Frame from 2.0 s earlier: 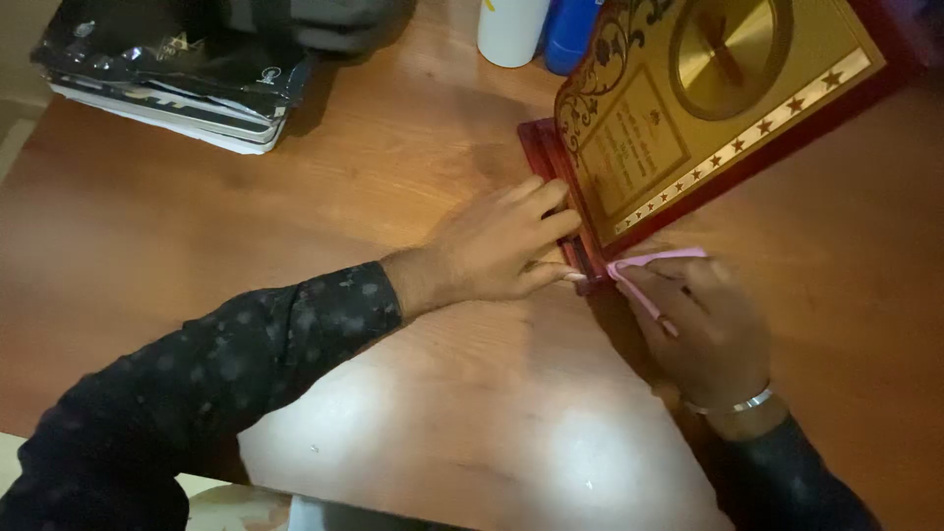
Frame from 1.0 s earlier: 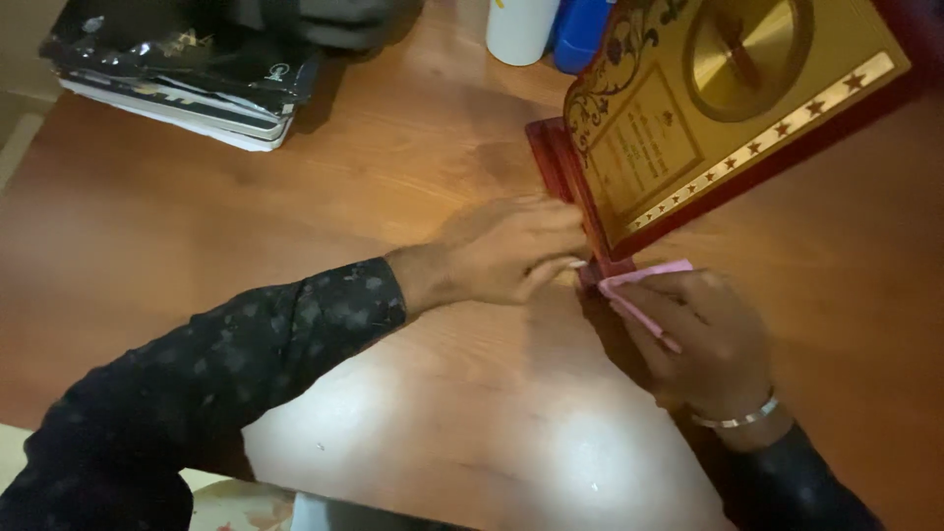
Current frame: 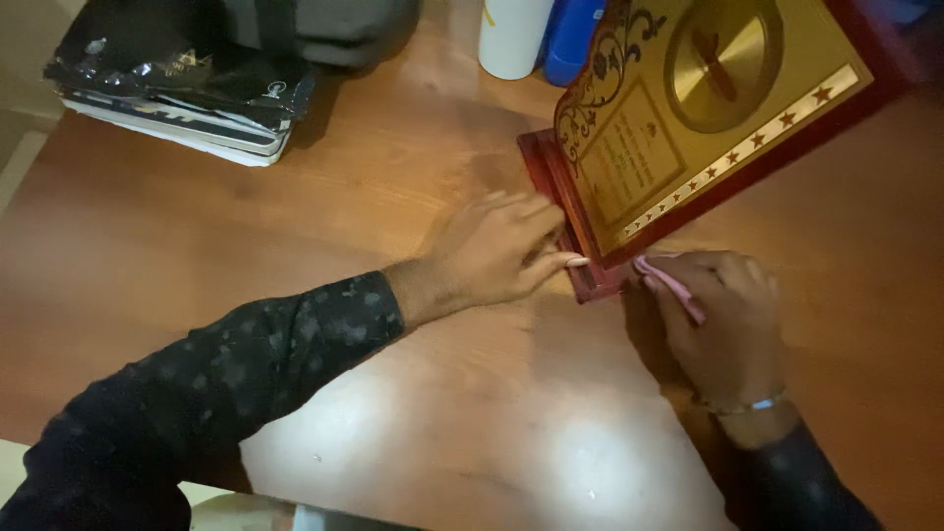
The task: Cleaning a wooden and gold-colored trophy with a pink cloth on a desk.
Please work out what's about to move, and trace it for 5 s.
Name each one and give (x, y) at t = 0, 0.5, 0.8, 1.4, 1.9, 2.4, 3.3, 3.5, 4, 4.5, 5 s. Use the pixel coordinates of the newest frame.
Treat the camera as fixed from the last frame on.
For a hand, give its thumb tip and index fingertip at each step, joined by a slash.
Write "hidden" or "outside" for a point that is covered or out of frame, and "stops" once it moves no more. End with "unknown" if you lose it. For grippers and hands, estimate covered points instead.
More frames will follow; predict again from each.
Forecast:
wooden trophy with gold plaque: (687, 130) (704, 146) (727, 180) (722, 191) (721, 190) (721, 190) (731, 205) (733, 205) (737, 207) (736, 206) (727, 201)
pink cloth: (667, 285) (623, 298) (635, 292) (641, 282) (635, 283) (635, 287) (675, 279) (629, 297) (690, 284) (651, 295) (623, 305)
left hand: (577, 268)/(537, 247) (571, 327)/(576, 210) (567, 333)/(588, 239) (558, 321)/(598, 255) (560, 344)/(598, 257) (570, 338)/(603, 263) (566, 356)/(597, 244) stops
right hand: (656, 281)/(650, 260) (608, 329)/(595, 308) (610, 323)/(607, 297) (629, 305)/(617, 283) (622, 291)/(619, 274) (633, 292)/(618, 274) (666, 282)/(659, 267) (575, 332)/(586, 302) (669, 270)/(671, 266) (607, 312)/(618, 288) (587, 327)/(598, 305)

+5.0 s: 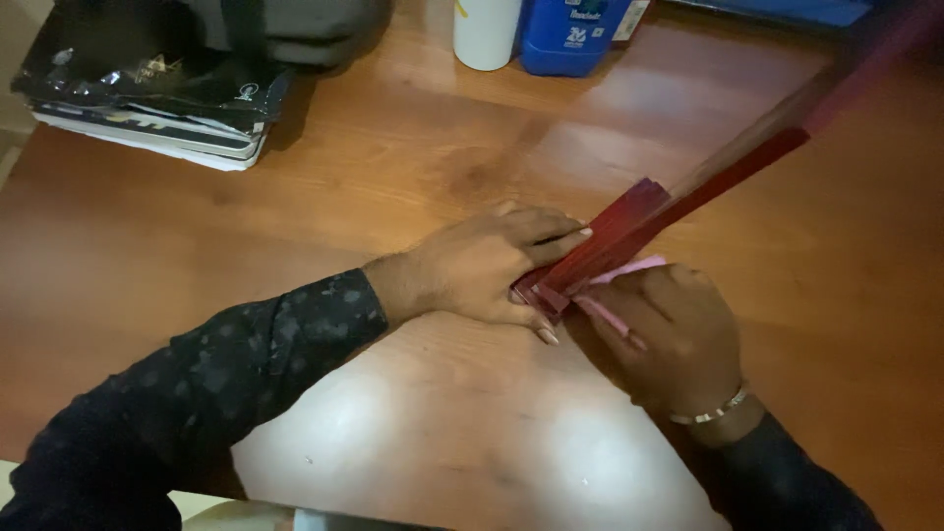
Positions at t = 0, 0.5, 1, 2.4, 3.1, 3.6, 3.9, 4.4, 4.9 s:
wooden trophy with gold plaque: (708, 180) (715, 179) (722, 177) (707, 134) (726, 125) (738, 126) (734, 128) (697, 139) (699, 143)
pink cloth: (608, 292) (613, 291) (689, 261) (609, 319) (678, 290) (665, 297) (657, 299) (614, 328) (607, 294)
left hand: (549, 346)/(588, 232) (550, 346)/(586, 229) (544, 307)/(581, 235) (556, 318)/(556, 229) (546, 293)/(575, 241) (550, 285)/(568, 236) (554, 287)/(558, 252) (558, 326)/(577, 207) (554, 320)/(581, 210)
right hand: (573, 316)/(582, 293) (579, 310)/(590, 289) (660, 245)/(670, 233) (591, 301)/(600, 292) (658, 284)/(683, 290) (640, 283)/(651, 270) (633, 293)/(650, 273) (589, 338)/(579, 309) (578, 339)/(576, 316)

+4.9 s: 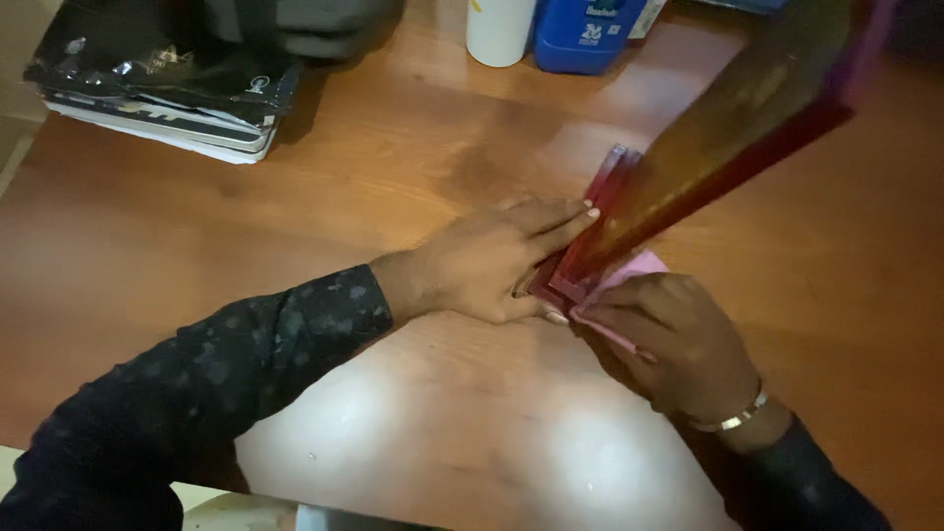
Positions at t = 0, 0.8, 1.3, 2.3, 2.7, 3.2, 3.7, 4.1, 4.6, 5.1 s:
wooden trophy with gold plaque: (711, 145) (737, 195) (718, 183) (713, 127) (669, 109) (667, 122) (667, 126) (669, 146) (712, 180) (717, 188)
pink cloth: (614, 295) (681, 287) (660, 287) (727, 259) (687, 283) (654, 305) (672, 288) (658, 311) (626, 304) (621, 300)
left hand: (560, 320)/(590, 210) (549, 348)/(595, 246) (552, 330)/(579, 243) (541, 260)/(563, 209) (548, 226)/(499, 136) (546, 233)/(501, 115) (559, 251)/(496, 115) (545, 238)/(518, 168) (539, 292)/(586, 226) (541, 331)/(592, 234)
right hand: (584, 339)/(582, 316) (662, 279)/(659, 255) (649, 288)/(634, 263) (700, 250)/(704, 233) (656, 278)/(651, 258) (625, 306)/(615, 284) (649, 283)/(646, 266) (635, 307)/(628, 289) (592, 352)/(582, 329) (595, 344)/(587, 321)

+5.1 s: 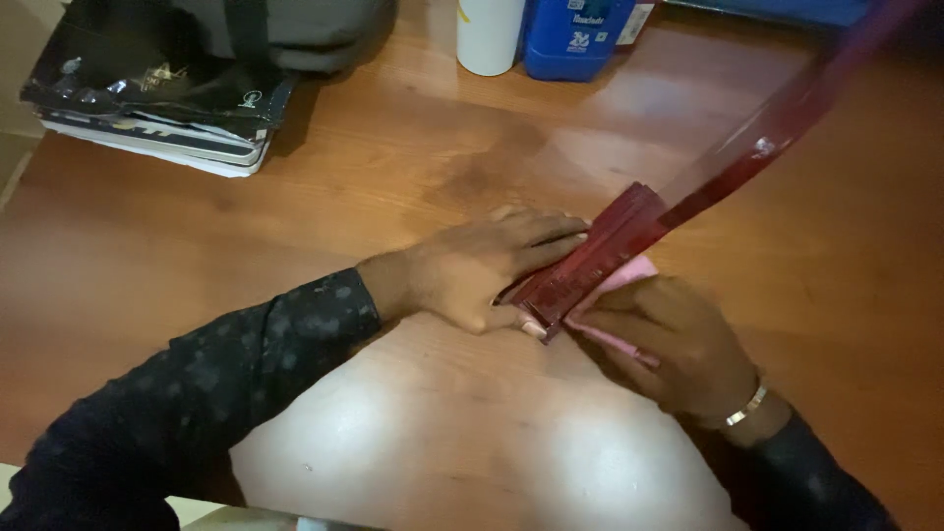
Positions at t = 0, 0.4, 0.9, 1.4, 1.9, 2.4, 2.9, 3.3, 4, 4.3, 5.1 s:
wooden trophy with gold plaque: (705, 184) (707, 193) (714, 201) (722, 217) (715, 207) (716, 202) (714, 206) (715, 203) (712, 203) (690, 180) (656, 103)
pink cloth: (612, 299) (643, 293) (599, 336) (614, 333) (590, 337) (633, 313) (642, 308) (708, 264) (704, 252) (710, 255) (684, 271)
left hand: (535, 333)/(582, 235) (529, 364)/(584, 247) (527, 361)/(582, 250) (528, 347)/(585, 248) (532, 358)/(586, 245) (529, 357)/(579, 255) (531, 358)/(581, 262) (533, 363)/(581, 251) (546, 349)/(575, 254) (537, 328)/(570, 249) (514, 196)/(487, 136)
right hand: (588, 344)/(579, 322) (627, 308)/(618, 287) (576, 349)/(570, 323) (587, 332)/(585, 297) (573, 348)/(562, 308) (624, 315)/(599, 283) (622, 308)/(608, 281) (705, 257)/(694, 236) (702, 241)/(686, 228) (710, 252)/(697, 231) (670, 263)/(658, 248)

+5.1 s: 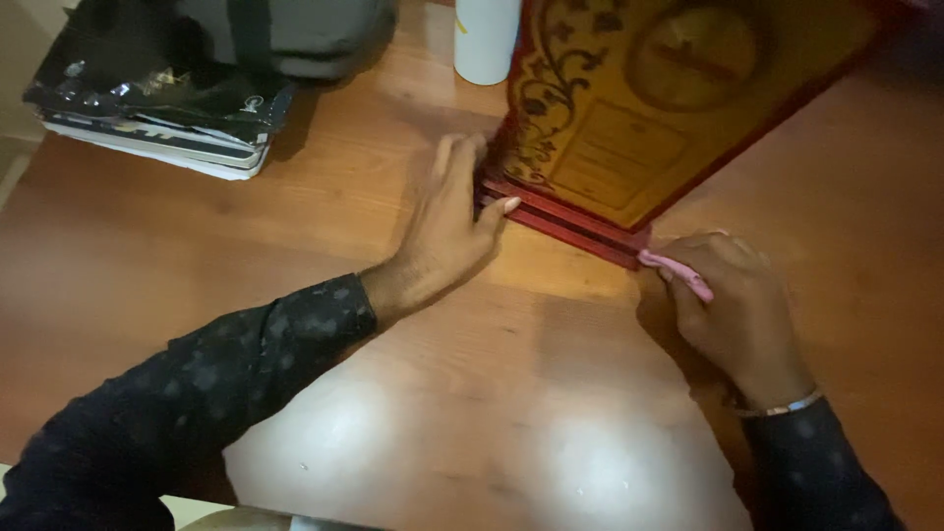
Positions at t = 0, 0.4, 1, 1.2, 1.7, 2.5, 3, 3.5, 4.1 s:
wooden trophy with gold plaque: (649, 111) (639, 111) (663, 129) (644, 131) (671, 150) (699, 169) (696, 187) (703, 188) (704, 181)
pink cloth: (677, 273) (678, 250) (690, 256) (664, 274) (605, 286) (616, 283) (631, 271) (658, 271) (632, 283)
left hand: (512, 200)/(485, 141) (514, 199)/(471, 173) (527, 226)/(481, 230) (522, 223)/(491, 218) (516, 268)/(551, 217) (511, 292)/(563, 230) (517, 299)/(568, 237) stops
right hand: (663, 265)/(651, 251) (663, 249)/(659, 227) (678, 252)/(667, 235) (655, 269)/(636, 256) (590, 327)/(573, 293) (583, 297)/(590, 278) (596, 292)/(599, 276) (645, 271)/(637, 251) (622, 285)/(604, 262)

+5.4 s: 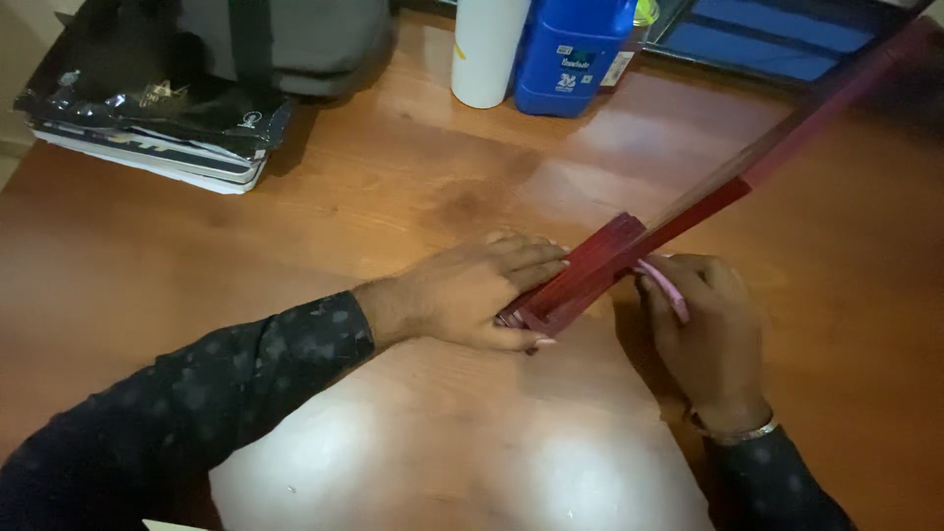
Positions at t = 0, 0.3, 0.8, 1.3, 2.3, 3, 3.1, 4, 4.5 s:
wooden trophy with gold plaque: (693, 211) (688, 203) (684, 203) (688, 202) (688, 198) (693, 199) (688, 198) (679, 201) (672, 197)
pink cloth: (665, 288) (678, 279) (603, 309) (666, 283) (660, 284) (680, 281) (680, 280) (709, 272) (697, 279)
right hand: (648, 279)/(644, 255) (666, 271)/(663, 248) (569, 339)/(577, 298) (654, 275)/(651, 254) (645, 273)/(651, 256) (666, 265)/(662, 258) (665, 264)/(665, 251) (732, 258)/(739, 239) (708, 259)/(733, 228)

